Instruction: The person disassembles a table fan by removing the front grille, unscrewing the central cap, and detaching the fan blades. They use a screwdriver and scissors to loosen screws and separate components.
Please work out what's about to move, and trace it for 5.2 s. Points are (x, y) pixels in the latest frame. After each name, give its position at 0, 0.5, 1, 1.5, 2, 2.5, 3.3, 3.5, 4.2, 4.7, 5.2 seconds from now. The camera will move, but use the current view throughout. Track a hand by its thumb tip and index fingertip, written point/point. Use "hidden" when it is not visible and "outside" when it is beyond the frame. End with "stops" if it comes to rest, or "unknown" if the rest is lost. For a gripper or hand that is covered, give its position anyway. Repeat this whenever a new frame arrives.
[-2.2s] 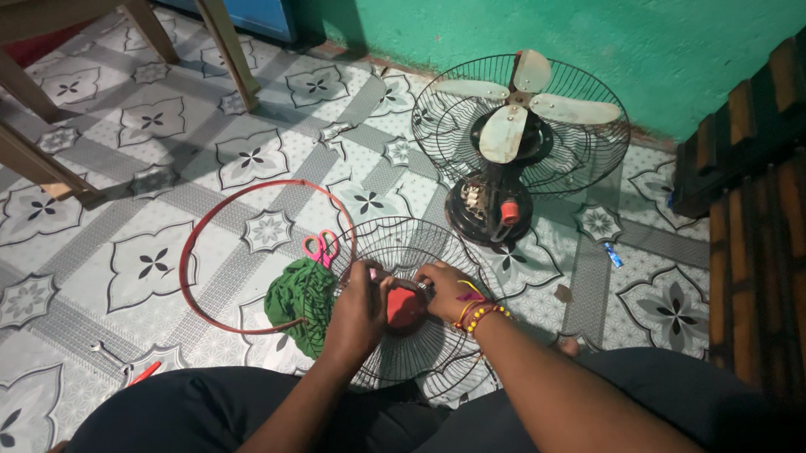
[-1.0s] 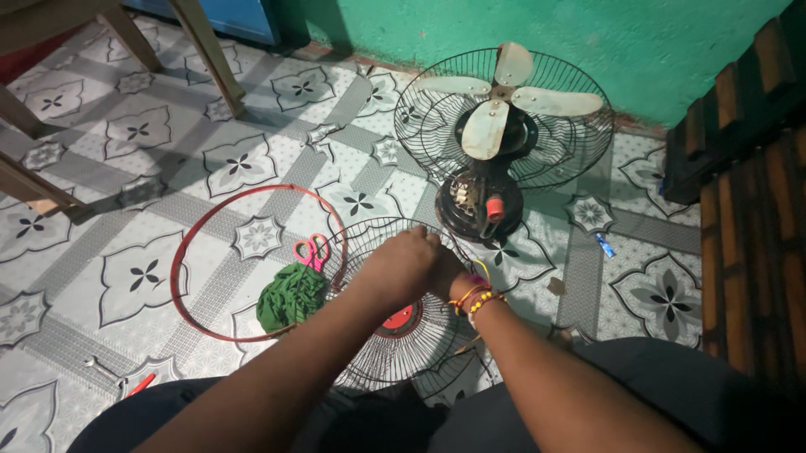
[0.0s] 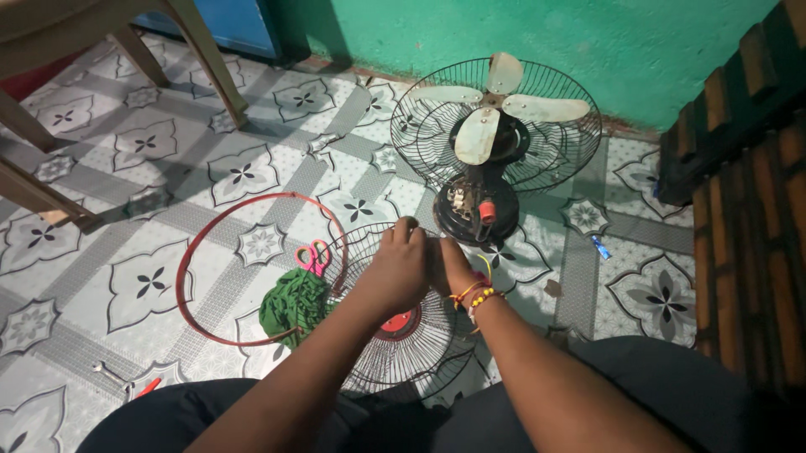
pink-handled screwdriver: hidden hidden hidden hidden hidden (414, 244) (425, 242) (425, 242) (430, 251) (439, 251) (451, 260)
round red cap: (398, 318) (398, 318) (398, 318) (398, 318) (398, 318) (398, 318) hidden hidden (400, 308) (398, 304) (397, 301)
left hand: (425, 268)/(423, 239) (417, 258)/(391, 253) (415, 258)/(399, 257) (415, 262)/(401, 253) (407, 261)/(399, 246) (387, 268)/(379, 270) (410, 307)/(408, 298) (413, 310)/(412, 295) (401, 316)/(389, 297) (393, 327)/(400, 308) (396, 322)/(397, 317)
right hand: (421, 264)/(421, 260) (406, 279)/(402, 265) (404, 279)/(403, 265) (407, 283)/(405, 273) (403, 278)/(398, 260) (409, 261)/(398, 246) (419, 251)/(415, 236) (418, 252)/(415, 236) (428, 258)/(436, 255) (449, 265)/(459, 247) (465, 264)/(466, 254)

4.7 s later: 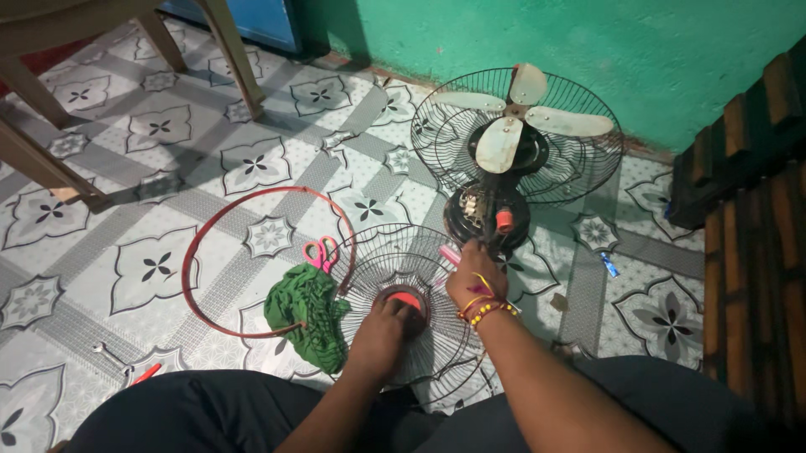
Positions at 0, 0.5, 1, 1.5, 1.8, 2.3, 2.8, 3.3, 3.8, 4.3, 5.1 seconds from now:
pink-handled screwdriver: (451, 257) (462, 267) (462, 258) (456, 256) (449, 245) (429, 248) (421, 273) (419, 274) (421, 275) (419, 275) (372, 292)
black wire front grille: (402, 310) (400, 308) (393, 305) (368, 282) (353, 269) (299, 222) (292, 192) stops
green cloth: (306, 312) (306, 312) (306, 312) (306, 312) (306, 310) (307, 317) (308, 317) (282, 298) (293, 325) (306, 355) (306, 355)
pink-handled scissors: (322, 257) (322, 257) (322, 257) (322, 257) (322, 257) (322, 257) (322, 257) (322, 257) (322, 257) (321, 261) (369, 278)
left hand: (400, 329)/(407, 311) (403, 324)/(403, 320) (403, 327)/(403, 316) (340, 293)/(323, 260) (284, 285)/(248, 277) (267, 269)/(272, 279) (300, 267)/(294, 261) (249, 266)/(255, 259) (347, 320)/(341, 313) (308, 302)/(303, 302) (316, 300)/(324, 294)
right hand: (460, 271)/(471, 253) (476, 271)/(477, 261) (469, 272)/(469, 258) (452, 271)/(456, 263) (444, 259)/(445, 251) (415, 256)/(418, 258) (414, 283)/(417, 274) (411, 284)/(414, 276) (413, 287)/(417, 278) (411, 287)/(414, 277) (377, 301)/(348, 274)

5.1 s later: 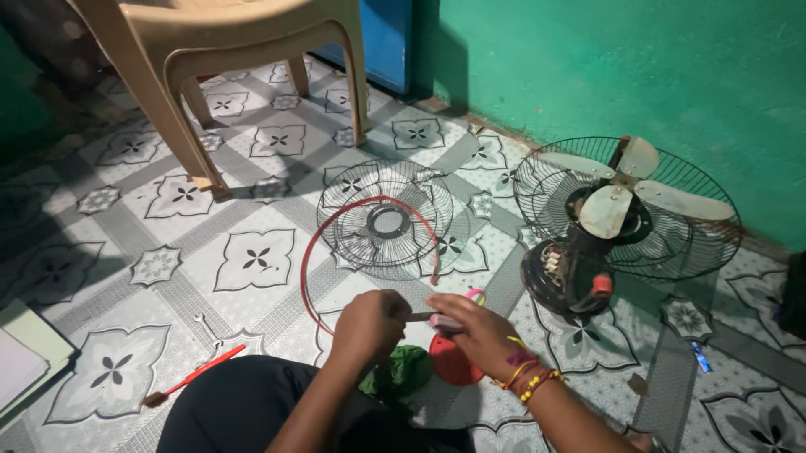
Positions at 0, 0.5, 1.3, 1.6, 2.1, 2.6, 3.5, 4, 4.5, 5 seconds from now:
pink-handled screwdriver: (447, 323) (449, 308) (454, 313) (457, 316) (466, 308) (469, 306) (459, 300) (482, 296) (430, 317) (397, 312)
pink-handled scissors: (448, 310) (449, 327) (452, 331) (455, 333) (465, 339) (469, 341) (448, 330) (401, 310) (380, 323) (380, 323)
orange toothbrush: (196, 374) (196, 374) (224, 340) (218, 340) (213, 340) (206, 297) (348, 328) stops
left hand: (395, 318)/(402, 315) (257, 318)/(273, 307) (200, 339)/(215, 343) (204, 355)/(204, 350) (207, 353)/(190, 347) (210, 322)/(199, 315) (452, 335)/(442, 327) (402, 316)/(394, 314) (443, 322)/(441, 337) (419, 308)/(420, 309)
right hand: (450, 333)/(428, 301) (440, 322)/(445, 315) (444, 323)/(451, 317) (445, 325)/(451, 318) (454, 317)/(461, 320) (457, 313)/(466, 316) (450, 314)/(450, 315) (479, 306)/(479, 314) (441, 339)/(443, 308) (593, 276)/(639, 278)

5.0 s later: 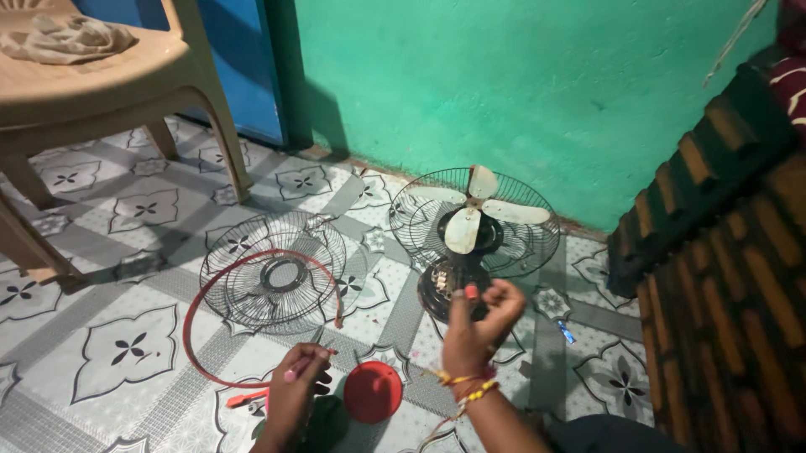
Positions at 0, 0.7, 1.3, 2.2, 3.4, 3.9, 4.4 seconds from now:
pink-handled screwdriver: (302, 365) (324, 363) (328, 354) (321, 348) (342, 349) (337, 334) hidden
table fan with white blades: (469, 242) (471, 243) (445, 255) (455, 258) (477, 277) (487, 282) (483, 284)
left hand: (323, 355)/(325, 355) (339, 378)/(335, 376) (339, 381)/(336, 377) (331, 370)/(326, 364) (347, 364)/(337, 352) (332, 356)/(327, 341) (349, 391)/(341, 383)
right hand: (462, 289)/(494, 283) (479, 282)/(461, 287) (503, 309)/(501, 305) (450, 328)/(446, 324) (507, 288)/(494, 290) (425, 298)/(417, 292) (414, 301)/(411, 299)

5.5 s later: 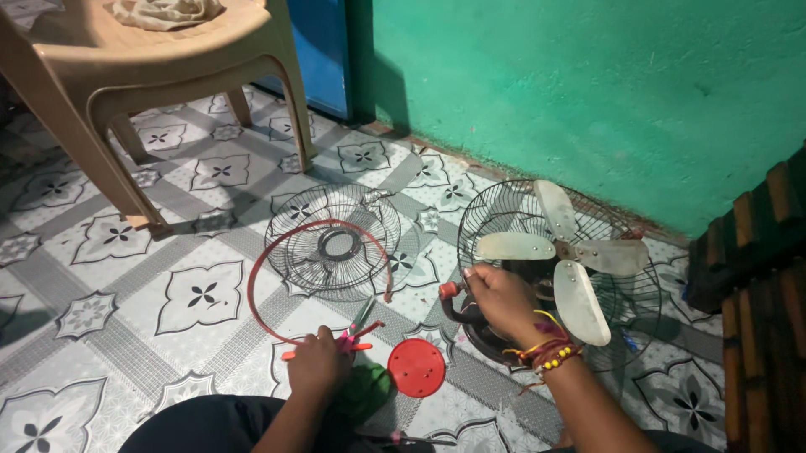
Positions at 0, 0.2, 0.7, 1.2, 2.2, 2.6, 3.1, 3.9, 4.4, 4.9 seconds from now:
pink-handled scissors: (349, 337) (351, 333) (315, 309) stops
small steel wrench: hidden hidden hidden hidden (426, 289) (433, 274) (435, 303) (422, 283) hidden hidden
left hand: (348, 344)/(327, 343) (349, 341)/(324, 337) (318, 347)/(317, 347) (335, 355)/(323, 353) (416, 287)/(422, 288) (417, 285)/(433, 281) (432, 303)/(439, 308) (433, 285)/(425, 298) (427, 280)/(430, 311) (425, 290)/(426, 304)
right hand: (467, 272)/(470, 284) (467, 271)/(467, 282) (466, 270)/(467, 284) (467, 272)/(468, 280) (464, 271)/(467, 282) (464, 273)/(465, 280) (464, 270)/(465, 279) (460, 278)/(460, 277) (467, 282)/(470, 265) (465, 282)/(469, 264)

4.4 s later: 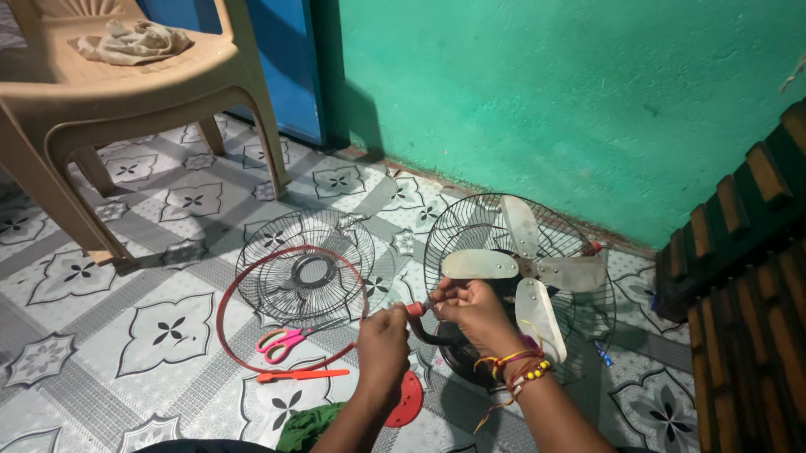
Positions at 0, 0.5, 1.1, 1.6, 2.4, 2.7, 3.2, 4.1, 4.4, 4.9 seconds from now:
left hand: (399, 304)/(404, 336) (398, 315)/(400, 329) (403, 312)/(407, 325) (405, 316)/(405, 327) (406, 313)/(403, 325) (402, 310)/(408, 323) (404, 314)/(401, 321) (402, 313)/(404, 312) (407, 318)/(412, 314) (402, 316)/(406, 319)
right hand: (440, 304)/(442, 287) (438, 305)/(442, 286) (438, 302)/(437, 296) (441, 304)/(439, 292) (441, 301)/(445, 293) (440, 301)/(446, 294) (441, 300)/(446, 291) (451, 292)/(450, 287) (455, 295)/(456, 291) (446, 299)/(448, 292)

